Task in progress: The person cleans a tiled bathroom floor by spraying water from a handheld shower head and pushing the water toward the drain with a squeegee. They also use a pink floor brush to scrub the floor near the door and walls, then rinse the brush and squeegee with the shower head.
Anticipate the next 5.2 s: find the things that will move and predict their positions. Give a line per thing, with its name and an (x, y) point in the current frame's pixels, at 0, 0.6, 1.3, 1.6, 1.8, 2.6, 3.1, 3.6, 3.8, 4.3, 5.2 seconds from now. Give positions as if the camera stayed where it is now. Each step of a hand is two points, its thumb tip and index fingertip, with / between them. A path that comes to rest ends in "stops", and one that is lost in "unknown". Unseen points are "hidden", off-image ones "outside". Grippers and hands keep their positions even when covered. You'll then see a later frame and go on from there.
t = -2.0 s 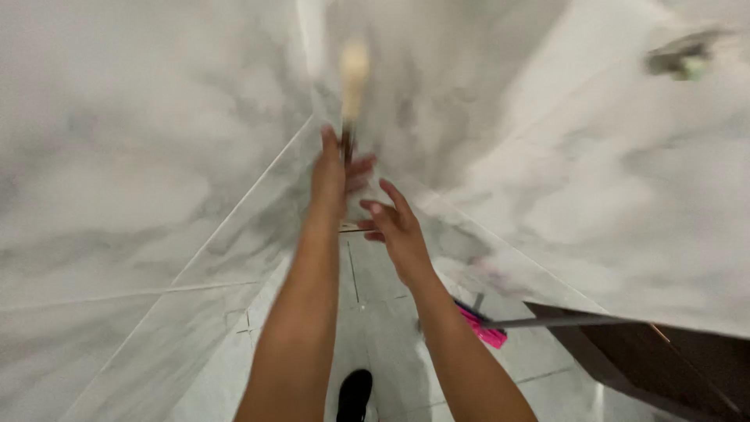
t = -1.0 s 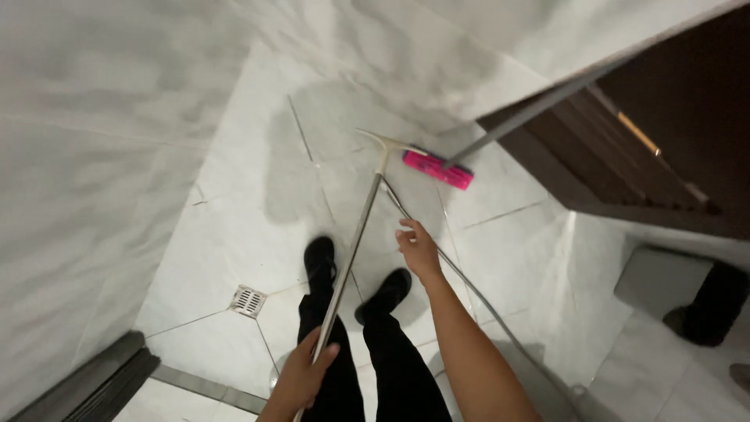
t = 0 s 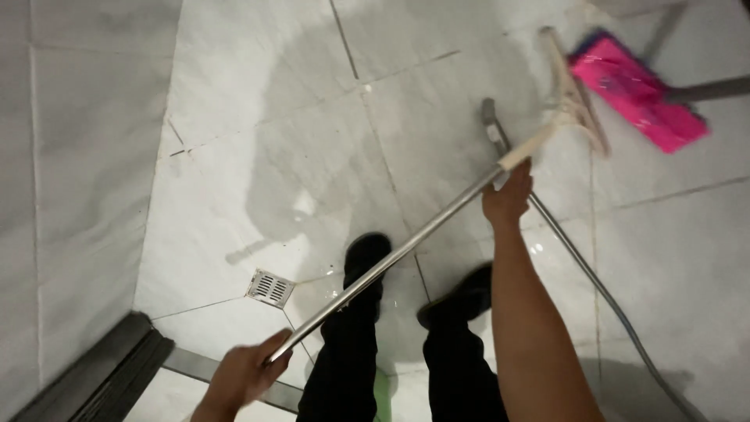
squeegee with long metal handle: (404, 250) (407, 241) outside outside outside outside outside outside outside outside outside
handheld shower head with hose: (497, 138) (434, 237) outside outside outside outside hidden outside outside outside outside
left hand: (288, 359)/(292, 334) (363, 281)/(363, 258) outside outside outside outside outside outside outside outside outside
right hand: (487, 184)/(524, 158) (437, 260)/(443, 244) outside outside outside outside outside outside outside outside outside

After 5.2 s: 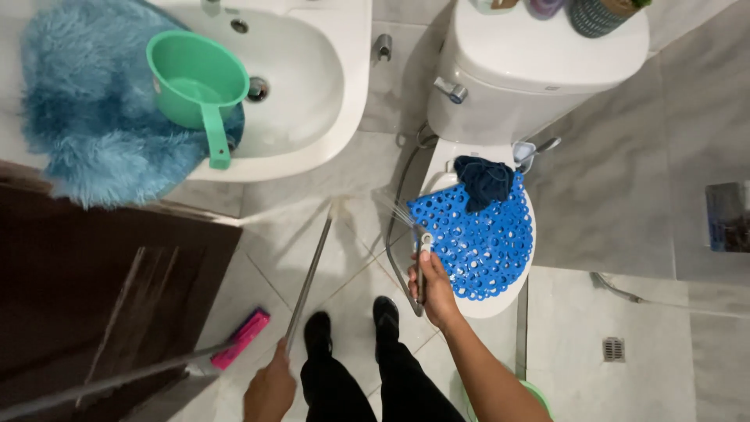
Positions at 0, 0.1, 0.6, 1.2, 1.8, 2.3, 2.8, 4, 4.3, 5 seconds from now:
squeegee with long metal handle: (311, 275) (326, 249) (337, 223) (331, 214) (384, 204) (387, 214) (321, 281) (281, 385) (308, 295) (312, 248)
handheld shower head with hose: (422, 258) (428, 256) (406, 295) (401, 323) (397, 338) (394, 346) (396, 373) outside (373, 351) (379, 226)
left hand: (283, 367)/(282, 344) (317, 325)/(303, 301) (315, 287)/(316, 263) (318, 269)/(316, 244) (400, 246)/(386, 229) (374, 273)/(371, 240) (273, 351)/(285, 322) outside (263, 375)/(265, 353) (285, 317)/(283, 301)
right hand: (427, 253)/(412, 258) (432, 253)/(418, 257) (410, 292)/(398, 292) (406, 319)/(395, 319) (400, 338)/(386, 337) (397, 347)/(384, 344) (401, 375)/(388, 369) outside (375, 353)/(364, 357) (378, 229)/(376, 228)

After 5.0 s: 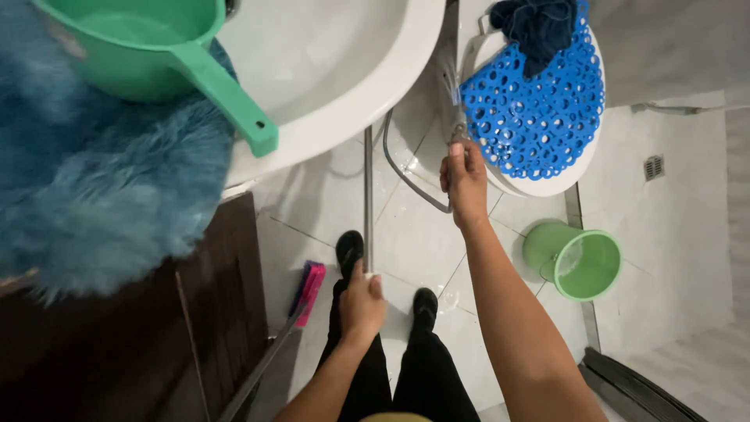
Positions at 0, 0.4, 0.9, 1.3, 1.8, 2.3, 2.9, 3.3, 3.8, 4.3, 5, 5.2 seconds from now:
squeegee with long metal handle: (368, 193) (396, 188) (431, 169) (472, 146) (432, 141) (336, 264) (358, 175) (366, 319) (384, 328) (420, 268) (393, 281) (370, 278)
handheld shower head with hose: (457, 141) (446, 157) (457, 175) (514, 160) (508, 185) (479, 242) (492, 275) (491, 314) (494, 341) (533, 268) (554, 259) (555, 260)
left hand: (377, 280)/(362, 263) (413, 258)/(395, 234) (447, 238)/(434, 219) (523, 218)/(484, 195) (444, 241)/(429, 207) (314, 384)/(313, 351) (372, 261)/(356, 230) outside/(361, 400) (403, 416)/(386, 390) (449, 353)/(426, 328) (455, 342)/(426, 328) (423, 326)/(397, 309)
right hand: (459, 146)/(452, 145) (447, 165)/(441, 163) (459, 177)/(448, 174) (517, 172)/(510, 165) (511, 192)/(500, 188) (486, 248)/(472, 250) (504, 283)/(493, 286) (499, 320)/(491, 320) (500, 347)/(490, 339) (545, 269)/(537, 274) (562, 258)/(559, 265) (563, 258)/(555, 265)

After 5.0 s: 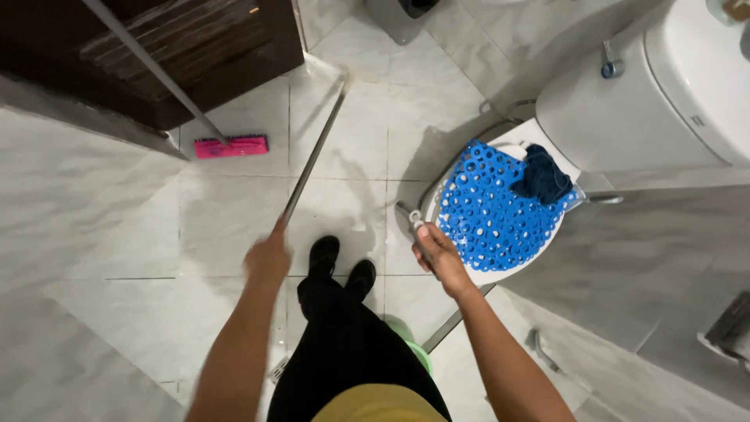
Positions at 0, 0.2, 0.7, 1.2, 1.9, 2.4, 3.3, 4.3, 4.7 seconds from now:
squeegee with long metal handle: (313, 158) (307, 136) (272, 195) (337, 69) (314, 182) (305, 360) (309, 334) (267, 253) (283, 314)
handheld shower head with hose: (418, 227) (422, 219) (430, 170) (441, 132) (456, 141) (424, 196) (402, 227) (378, 235) (368, 237)
left hand: (282, 247)/(282, 214) (284, 207)/(286, 181) (215, 294)/(218, 261) (293, 121)/(303, 106) (306, 261)/(300, 244) outside outside/(323, 418) (312, 333)/(294, 310) (324, 402)/(306, 378)
right hand: (424, 229)/(415, 239) (427, 219)/(416, 227) (436, 166)/(421, 175) (448, 127)/(433, 135) (463, 133)/(448, 144) (429, 191)/(421, 203) (402, 222)/(397, 231) (380, 231)/(376, 241) (367, 231)/(364, 241)

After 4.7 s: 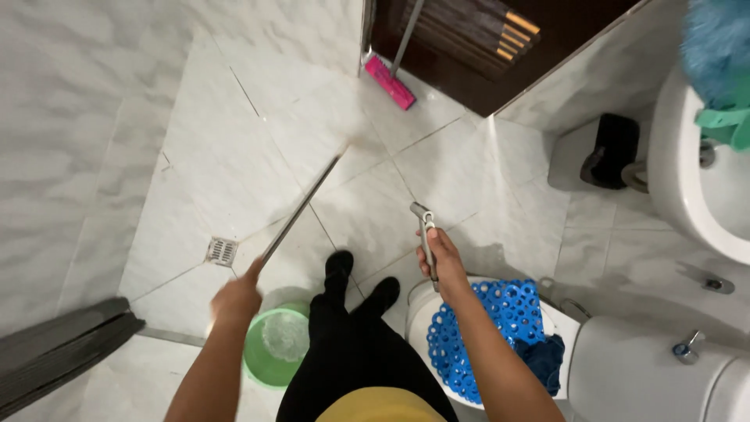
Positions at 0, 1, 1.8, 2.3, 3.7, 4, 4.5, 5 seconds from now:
squeegee with long metal handle: (299, 211) (339, 52) (621, 42) (584, 82) stops
pink floor brush with grey handle: (401, 53) (401, 53) (401, 53) (401, 53) (324, 194) (316, 229) (370, 178) (376, 158)
handheld shower head with hose: (427, 233) (417, 105) (599, 77) (615, 91) (453, 162) (440, 193) (447, 206) (473, 187)
left hand: (251, 288)/(260, 261) outside/(351, 13) outside (619, 18)/(609, 22) (313, 239)/(298, 198) (282, 293)/(280, 274) (349, 239)/(347, 214) (342, 225)/(347, 202)
right hand: (434, 229)/(419, 234) (423, 102)/(410, 103) (614, 76)/(582, 75) (632, 88)/(599, 89) (456, 163)/(444, 170) (444, 188)/(432, 192) (450, 202)/(438, 207) (475, 186)/(466, 184)

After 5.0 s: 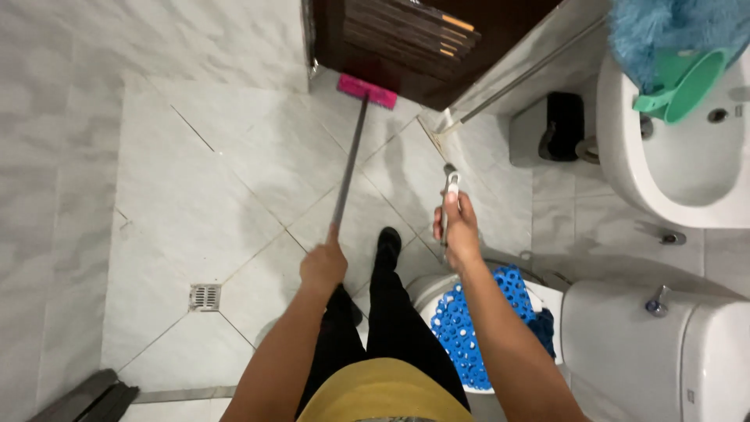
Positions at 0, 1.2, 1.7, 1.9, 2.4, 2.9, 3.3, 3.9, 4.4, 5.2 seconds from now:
pink floor brush with grey handle: (348, 173) (315, 191) (230, 183) (232, 180) (254, 144) (216, 111) (257, 100) (279, 70) (280, 70) (238, 47)
handheld shower head with hose: (451, 195) (396, 195) (343, 180) (333, 150) (350, 95) (338, 71) (350, 37) (376, 30) (387, 21) (388, 23)
left hand: (332, 252)/(332, 227) (297, 287)/(294, 256) (277, 264)/(263, 246) (310, 243)/(289, 238) (334, 183)/(318, 187) (299, 141)/(281, 141) (351, 112)/(319, 125) (389, 93)/(346, 105) (400, 93)/(351, 100) (354, 70)/(306, 77)
right hand: (453, 193)/(444, 192) (399, 188)/(389, 194) (347, 173)/(338, 183) (334, 143)/(328, 154) (357, 96)/(345, 104) (345, 70)/(335, 81) (350, 27)/(339, 44) (388, 32)/(374, 42) (399, 22)/(384, 32) (401, 21)/(387, 35)

